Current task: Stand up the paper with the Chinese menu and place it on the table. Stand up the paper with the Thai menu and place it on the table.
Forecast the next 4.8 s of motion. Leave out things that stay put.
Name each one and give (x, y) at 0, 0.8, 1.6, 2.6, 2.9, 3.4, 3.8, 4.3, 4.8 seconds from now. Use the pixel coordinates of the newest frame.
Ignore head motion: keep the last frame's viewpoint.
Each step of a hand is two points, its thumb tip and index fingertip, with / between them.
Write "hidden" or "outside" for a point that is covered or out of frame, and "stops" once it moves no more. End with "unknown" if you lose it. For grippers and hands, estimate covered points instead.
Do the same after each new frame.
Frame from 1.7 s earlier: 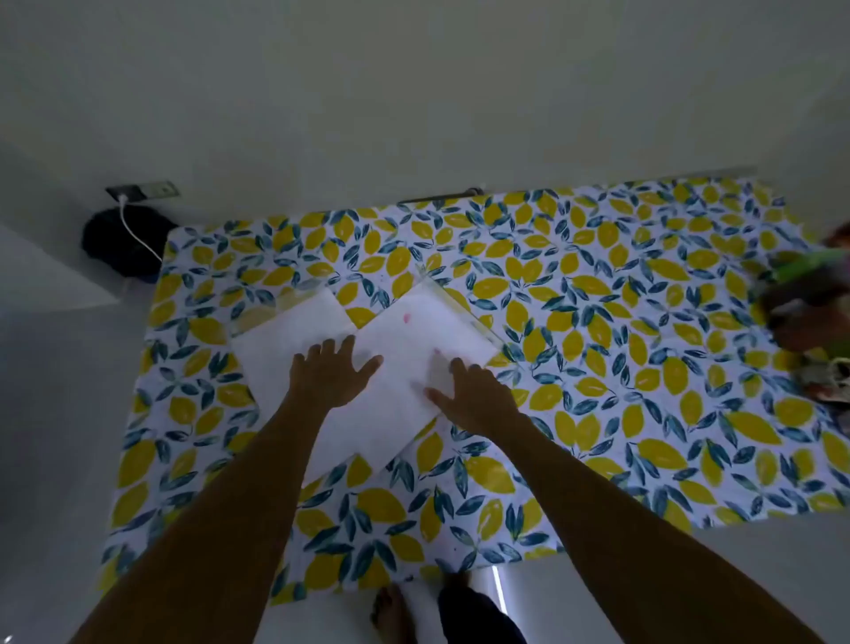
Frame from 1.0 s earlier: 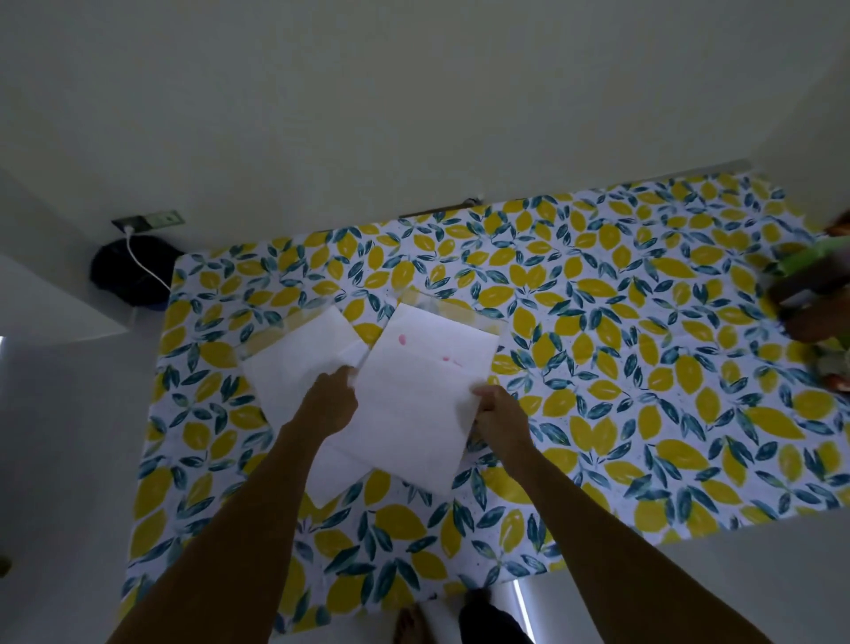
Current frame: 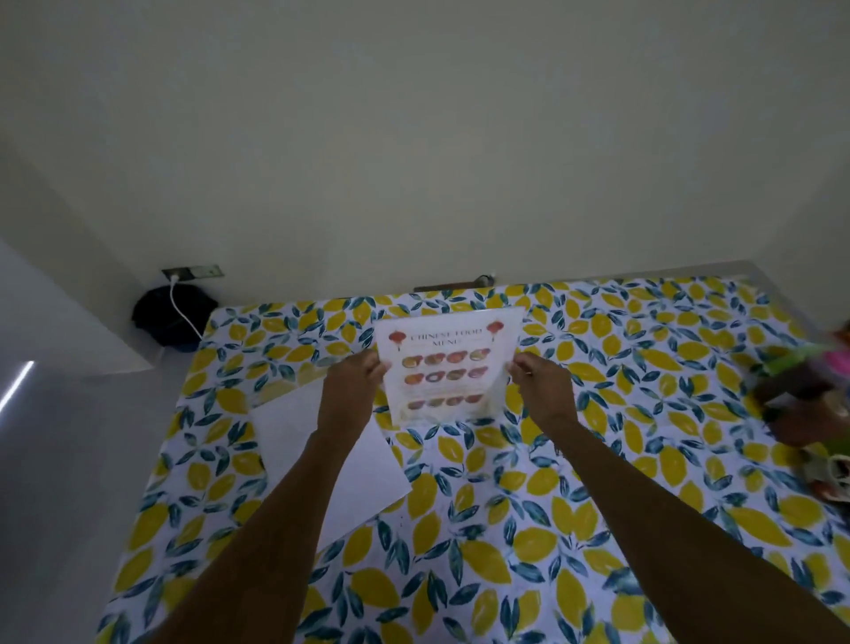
Thai food menu stand: (325, 454) (325, 454) (325, 454) (290, 462) (291, 425) (292, 381) (297, 371) stops
left hand: (385, 361)/(372, 379) (386, 349)/(382, 367) (286, 469)/(267, 465) (202, 484)/(214, 467) (202, 444)/(216, 442) (215, 388)/(213, 399) (220, 374)/(213, 387) (223, 370)/(216, 387) (239, 394)/(226, 412)
right hand: (512, 365)/(513, 376) (506, 346)/(511, 355) (382, 452)/(396, 443) (358, 467)/(349, 449) (350, 426)/(345, 423) (350, 365)/(358, 377) (353, 350)/(361, 365) (352, 348)/(359, 363) (397, 382)/(404, 380)

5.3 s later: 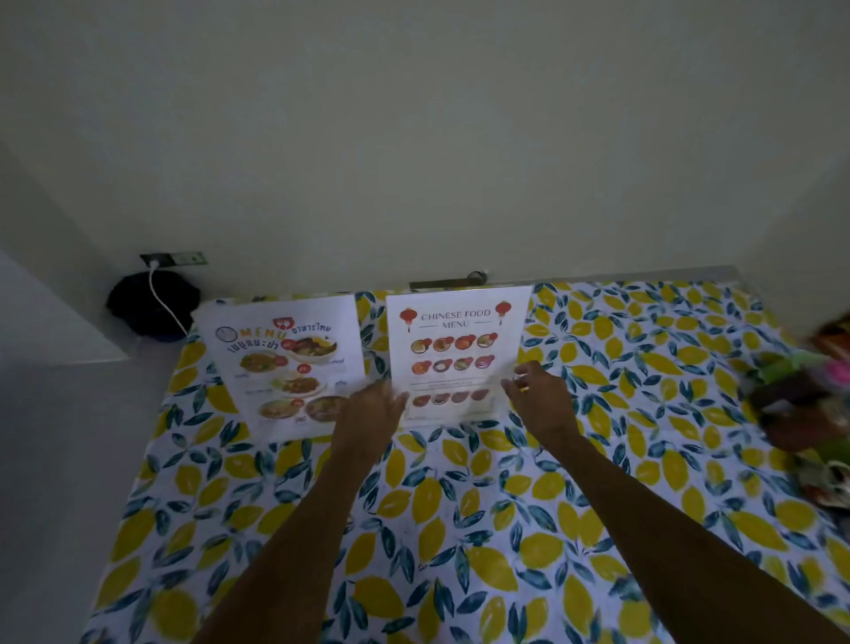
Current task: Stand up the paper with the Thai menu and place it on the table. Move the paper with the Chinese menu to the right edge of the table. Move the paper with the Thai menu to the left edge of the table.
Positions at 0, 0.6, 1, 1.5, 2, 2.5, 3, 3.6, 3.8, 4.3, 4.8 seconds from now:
Chinese food menu stand: (454, 356) (464, 354) (528, 318) (704, 265) (759, 245) (733, 254) (726, 254) stops
left hand: (407, 389)/(392, 398) (410, 377)/(398, 388) (470, 337)/(458, 346) (655, 273)/(633, 280) (735, 249)/(713, 257) (723, 259)/(704, 266) (719, 258)/(705, 263) (722, 259)/(702, 263) (724, 262)/(697, 264) (709, 295)/(673, 280) (485, 418)/(444, 391)
right hand: (503, 380)/(518, 373) (517, 376)/(531, 379) (586, 349)/(595, 353) (770, 300)/(776, 304) (816, 267)/(822, 269) (789, 271)/(791, 273) (789, 268)/(788, 272) (801, 267)/(797, 268) (810, 271)/(808, 270) (748, 296)/(748, 281) (516, 391)/(512, 357)

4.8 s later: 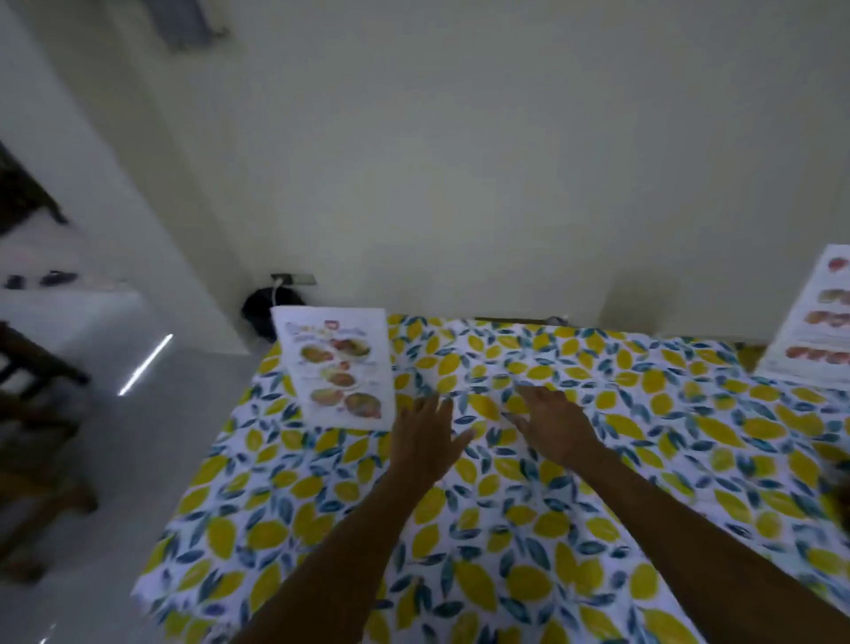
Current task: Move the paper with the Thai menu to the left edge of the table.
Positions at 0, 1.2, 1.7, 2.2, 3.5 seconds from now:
Thai food menu stand: (339, 369) (342, 365) (323, 287) (319, 285) (330, 285)
left hand: (473, 430)/(446, 402) (302, 376)/(291, 372) (279, 293)/(269, 292) (275, 291)/(270, 287) (284, 294)/(280, 295)
right hand: (513, 415)/(519, 385) (384, 380)/(397, 387) (359, 298)/(372, 306) (343, 294)/(354, 301) (349, 296)/(355, 304)

